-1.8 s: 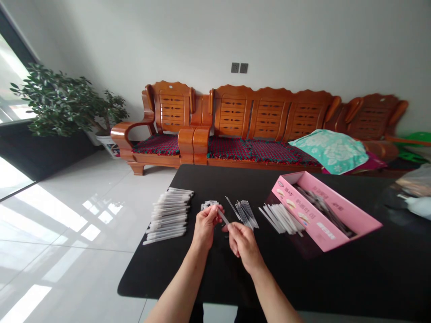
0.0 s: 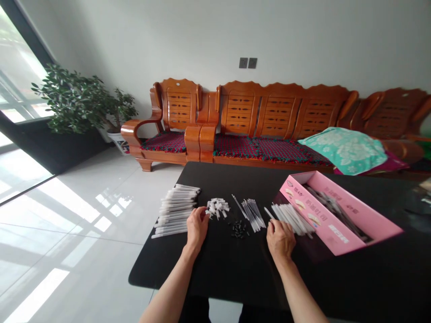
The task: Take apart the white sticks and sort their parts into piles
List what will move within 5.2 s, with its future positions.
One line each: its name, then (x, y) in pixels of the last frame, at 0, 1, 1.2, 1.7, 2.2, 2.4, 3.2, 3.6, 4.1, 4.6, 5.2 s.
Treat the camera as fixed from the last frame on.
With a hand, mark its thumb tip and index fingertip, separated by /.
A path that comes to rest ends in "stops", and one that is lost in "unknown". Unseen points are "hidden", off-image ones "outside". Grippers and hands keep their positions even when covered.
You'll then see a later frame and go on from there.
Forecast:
white pen barrel: (170, 233) (170, 233) (170, 233) (172, 234) (195, 217) (218, 205) (232, 200) (228, 202) stops
left hand: (206, 214)/(207, 209) (184, 231)/(187, 231) (185, 231)/(188, 233) (188, 232)/(191, 233) (208, 221)/(212, 221) (227, 213)/(232, 214) (235, 208)/(237, 204) (229, 200)/(231, 201) (228, 200)/(229, 204) stops
right hand: (271, 222)/(270, 221) (273, 222)/(271, 220) (275, 222)/(273, 222) (275, 222)/(271, 221) (274, 223)/(271, 219) (274, 222)/(271, 217) (245, 215)/(242, 216) (244, 216)/(241, 213) (242, 216)/(239, 215) stops

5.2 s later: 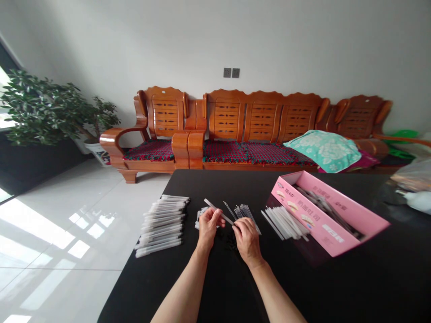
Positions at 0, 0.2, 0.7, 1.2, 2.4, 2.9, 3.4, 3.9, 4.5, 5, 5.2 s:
white pen barrel: (219, 212) (218, 211) (219, 212) (218, 212) (196, 208) (223, 214) (225, 222) (224, 222) (220, 228) hidden hidden
left hand: (220, 210)/(221, 214) (220, 210)/(221, 214) (220, 210)/(221, 215) (218, 209)/(220, 215) (199, 205)/(202, 205) (226, 215)/(228, 214) (217, 210)/(222, 210) (217, 209)/(221, 211) (202, 205)/(207, 207) (206, 208)/(204, 207) (210, 209)/(207, 210)
right hand: (236, 225)/(233, 226) (235, 226)/(232, 226) (236, 226)/(231, 227) (235, 227)/(231, 228) (256, 224)/(253, 225) (239, 222)/(235, 220) (229, 222)/(223, 232) (226, 223)/(226, 233) (224, 229)/(223, 238) (281, 216)/(282, 222) (288, 217)/(290, 220)

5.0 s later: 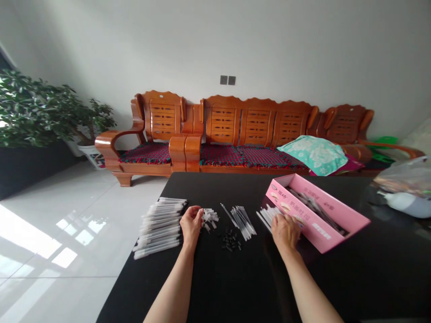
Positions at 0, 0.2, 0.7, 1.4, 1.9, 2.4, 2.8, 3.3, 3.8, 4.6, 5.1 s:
white pen barrel: (157, 249) (157, 249) (157, 249) (159, 252) (206, 227) (220, 213) (212, 214) stops
left hand: (204, 209)/(202, 208) (207, 210)/(205, 211) (207, 213)/(207, 211) (169, 250)/(172, 249) (213, 225)/(215, 228) (215, 216)/(216, 223) (213, 211)/(215, 215) (213, 211)/(213, 216) stops
right hand: (275, 215)/(276, 221) (282, 217)/(283, 220) (250, 214)/(250, 213) (248, 216)/(248, 214) (231, 226)/(227, 222) (235, 225)/(231, 221) (230, 227)/(226, 225) (228, 226)/(225, 228) stops

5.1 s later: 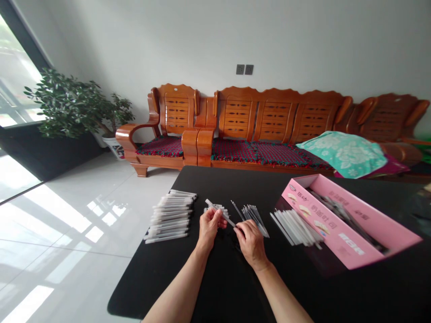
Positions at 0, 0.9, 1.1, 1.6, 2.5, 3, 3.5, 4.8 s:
white pen barrel: (220, 213) (217, 212) (213, 211) (212, 209) (229, 218) (232, 225) (230, 224) hidden
thin pen refill: hidden (234, 226) (235, 226) (235, 225) (269, 214) stops
left hand: (222, 210)/(222, 216) (218, 208)/(219, 214) (215, 207)/(216, 213) (215, 207)/(215, 212) (230, 216)/(233, 212) (227, 214)/(230, 215) (223, 211)/(227, 213) (212, 210)/(212, 208)
right hand: (238, 227)/(236, 229) (238, 228)/(237, 230) (238, 231)/(237, 234) (242, 228)/(238, 230) (237, 228)/(232, 223) (236, 229)/(232, 236) (233, 227)/(232, 234) (296, 221)/(298, 224)

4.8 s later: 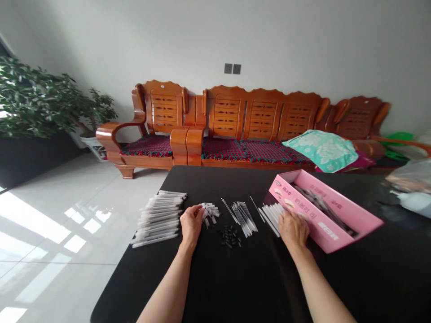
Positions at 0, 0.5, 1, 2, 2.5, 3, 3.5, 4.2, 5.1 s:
white pen barrel: hidden hidden hidden (158, 207) (170, 203) (222, 216) (219, 215) (206, 208) (215, 212)
left hand: (202, 208)/(202, 207) (203, 209)/(203, 207) (205, 211)/(206, 207) (168, 209)/(171, 205) (182, 205)/(185, 204) (233, 219)/(237, 218) (217, 208)/(220, 210) (207, 204)/(209, 207) (214, 207)/(216, 209)
right hand: (281, 214)/(283, 216) (277, 213)/(278, 215) (259, 218)/(260, 222) (252, 215)/(251, 217) (250, 216)/(249, 215) (240, 222)/(239, 227) (234, 224)/(233, 223) (233, 224)/(231, 226) (232, 226)/(230, 227)

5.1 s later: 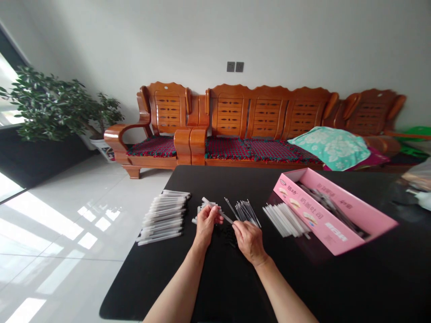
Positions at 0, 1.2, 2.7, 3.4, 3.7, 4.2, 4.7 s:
white pen barrel: (218, 211) (225, 211) (227, 219) (227, 220) (226, 219) (240, 216) hidden
left hand: (217, 206)/(219, 208) (227, 213)/(231, 213) (219, 208)/(223, 210) (222, 208)/(225, 211) (220, 207)/(223, 211) (209, 202)/(212, 204) (216, 205)/(215, 206)
right hand: (236, 225)/(233, 227) (239, 222)/(237, 217) (234, 225)/(230, 230) (232, 226)/(231, 233) (231, 224)/(230, 231) (243, 220)/(241, 221) (290, 213)/(292, 216)

